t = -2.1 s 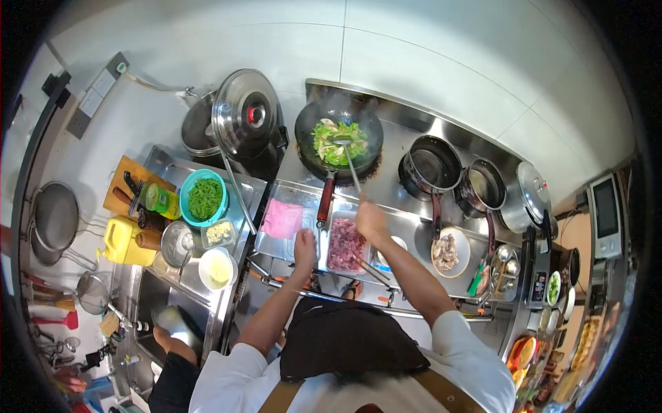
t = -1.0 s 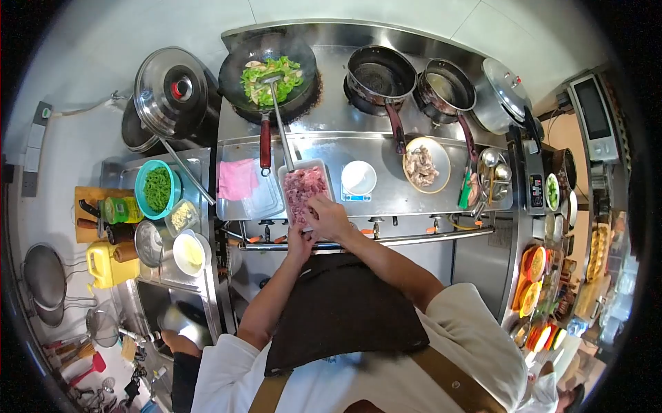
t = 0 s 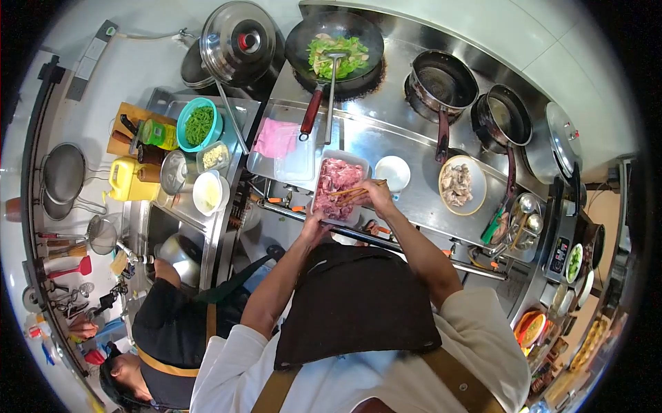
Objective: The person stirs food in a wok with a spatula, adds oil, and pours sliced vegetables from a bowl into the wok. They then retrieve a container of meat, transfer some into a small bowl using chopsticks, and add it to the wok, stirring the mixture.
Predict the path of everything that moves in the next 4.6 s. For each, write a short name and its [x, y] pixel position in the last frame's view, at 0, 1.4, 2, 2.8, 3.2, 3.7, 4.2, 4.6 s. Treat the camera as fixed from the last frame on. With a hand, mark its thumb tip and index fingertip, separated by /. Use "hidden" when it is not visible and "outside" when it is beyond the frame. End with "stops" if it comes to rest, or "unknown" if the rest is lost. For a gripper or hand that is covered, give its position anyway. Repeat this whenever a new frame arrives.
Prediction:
clear plastic container of raw meat: [339, 188] [343, 177] [331, 174] stops
pair of wooden chopsticks: [355, 190] [387, 179] [417, 180] [422, 178] [426, 189] [432, 176] [370, 174] [393, 172]
left hand: [324, 215]/[327, 205] [329, 205]/[328, 190] [321, 203]/[323, 190] [325, 206]/[329, 196] [325, 206]/[328, 196] [325, 206]/[330, 196] [319, 204]/[326, 195] [318, 204]/[324, 195]
right hand: [360, 183]/[354, 188] [410, 180]/[401, 179] [426, 174]/[419, 175] [430, 172]/[426, 173] [445, 190]/[437, 190] [456, 178]/[445, 179] [372, 165]/[372, 168] [405, 164]/[401, 167]

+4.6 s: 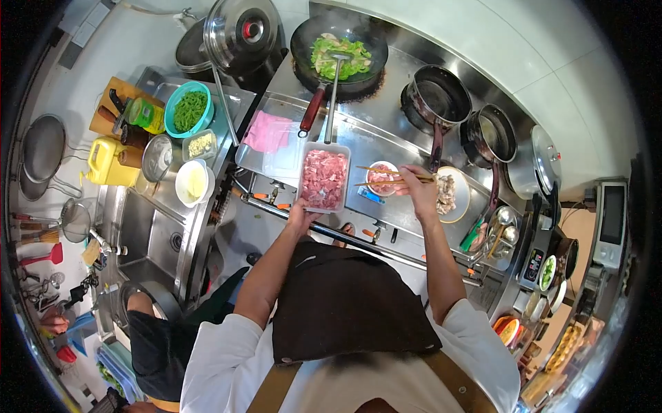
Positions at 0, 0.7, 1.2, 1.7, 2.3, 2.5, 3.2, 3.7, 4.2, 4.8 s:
translucent plastic lid: [283, 156] [283, 156] [283, 156] [283, 156] [283, 156] [283, 156] [283, 156] [283, 156] [272, 142] [317, 166]
pair of wooden chopsticks: [393, 177] [401, 191] [412, 189] [414, 192] [419, 179] [381, 174] [368, 178] [412, 190] [398, 183] [399, 187]
left hand: [308, 202]/[314, 194] [310, 202]/[314, 195] [310, 202]/[315, 196] [309, 201]/[314, 197] [309, 201]/[314, 195] [309, 201]/[314, 195] [308, 203]/[310, 193] [288, 176]/[290, 179] [261, 160]/[263, 164] [295, 186]/[291, 170]
right hand: [405, 170]/[400, 172] [423, 192]/[419, 193] [427, 187]/[422, 188] [435, 198]/[430, 197] [444, 183]/[436, 183] [405, 169]/[395, 170] [375, 173]/[371, 173] [428, 202]/[420, 198] [395, 202]/[390, 199] [338, 188]/[346, 181]

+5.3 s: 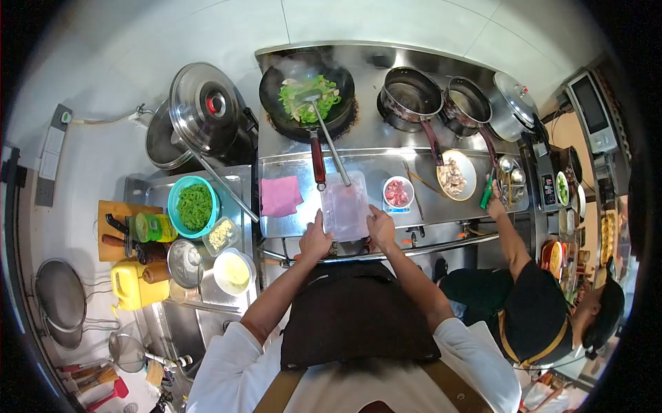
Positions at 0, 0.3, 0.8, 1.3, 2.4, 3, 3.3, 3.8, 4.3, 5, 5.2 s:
long metal spatula: [326, 134] [326, 134] [326, 134] [326, 134] [363, 93] [346, 77] [328, 69] [366, 101] [342, 107] [351, 115] [332, 108]
left hand: [332, 231]/[322, 213] [360, 201]/[355, 176] [362, 185]/[354, 165] [360, 190]/[349, 170] [354, 193]/[341, 176] [358, 188]/[343, 176] [332, 193]/[327, 180] [331, 146]/[329, 154] [331, 164]/[327, 172] [326, 158]/[321, 163] [326, 156]/[322, 161]
right hand: [369, 217]/[371, 206] [369, 214]/[371, 202] [372, 219]/[376, 201] [358, 176]/[363, 165] [388, 95]/[389, 97] [375, 76]/[371, 72] [351, 73]/[345, 72] [412, 111]/[405, 106] [392, 135]/[385, 126] [399, 134]/[384, 126] [371, 131]/[363, 125]

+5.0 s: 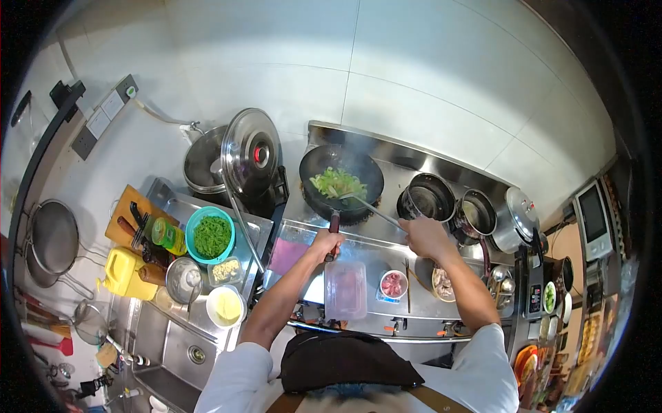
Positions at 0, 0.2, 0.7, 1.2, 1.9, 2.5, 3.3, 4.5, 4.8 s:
long metal spatula: [375, 211] [361, 199] [353, 196] [357, 193] [356, 197] [364, 199] [374, 196] [385, 186] [356, 173]
long steel ladle: [236, 214] [236, 214] [236, 214] [234, 208] [219, 186] [188, 182] [295, 183] [236, 207] [235, 213]
left hand: [343, 239]/[339, 243] [344, 238]/[339, 241] [275, 247]/[275, 249] [258, 257]/[248, 251] [228, 194]/[229, 195] [194, 223]/[200, 220] [291, 235]/[294, 234] [264, 255]/[247, 246] [272, 272]/[259, 259]
right hand: [410, 236]/[399, 227] [387, 227]/[382, 220] [381, 225]/[377, 214] [379, 226]/[376, 216] [378, 243]/[380, 227] [378, 236]/[377, 227] [390, 221]/[387, 220] [411, 188]/[411, 192] [377, 187]/[376, 186]

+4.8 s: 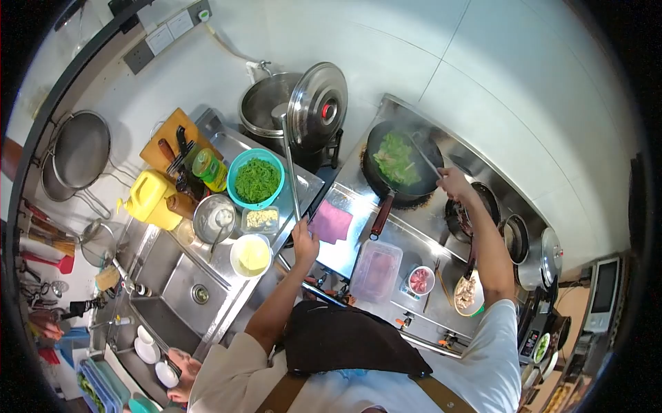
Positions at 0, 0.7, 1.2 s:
long metal spatula: [428, 161] [413, 194] [417, 193]
small clear plastic cup: [185, 233] [186, 232] [160, 235]
left hand: [313, 234]/[304, 217] [178, 237]/[177, 240] [161, 239]/[160, 245]
right hand: [443, 182]/[442, 180] [427, 237]/[427, 218] [427, 233]/[427, 214]

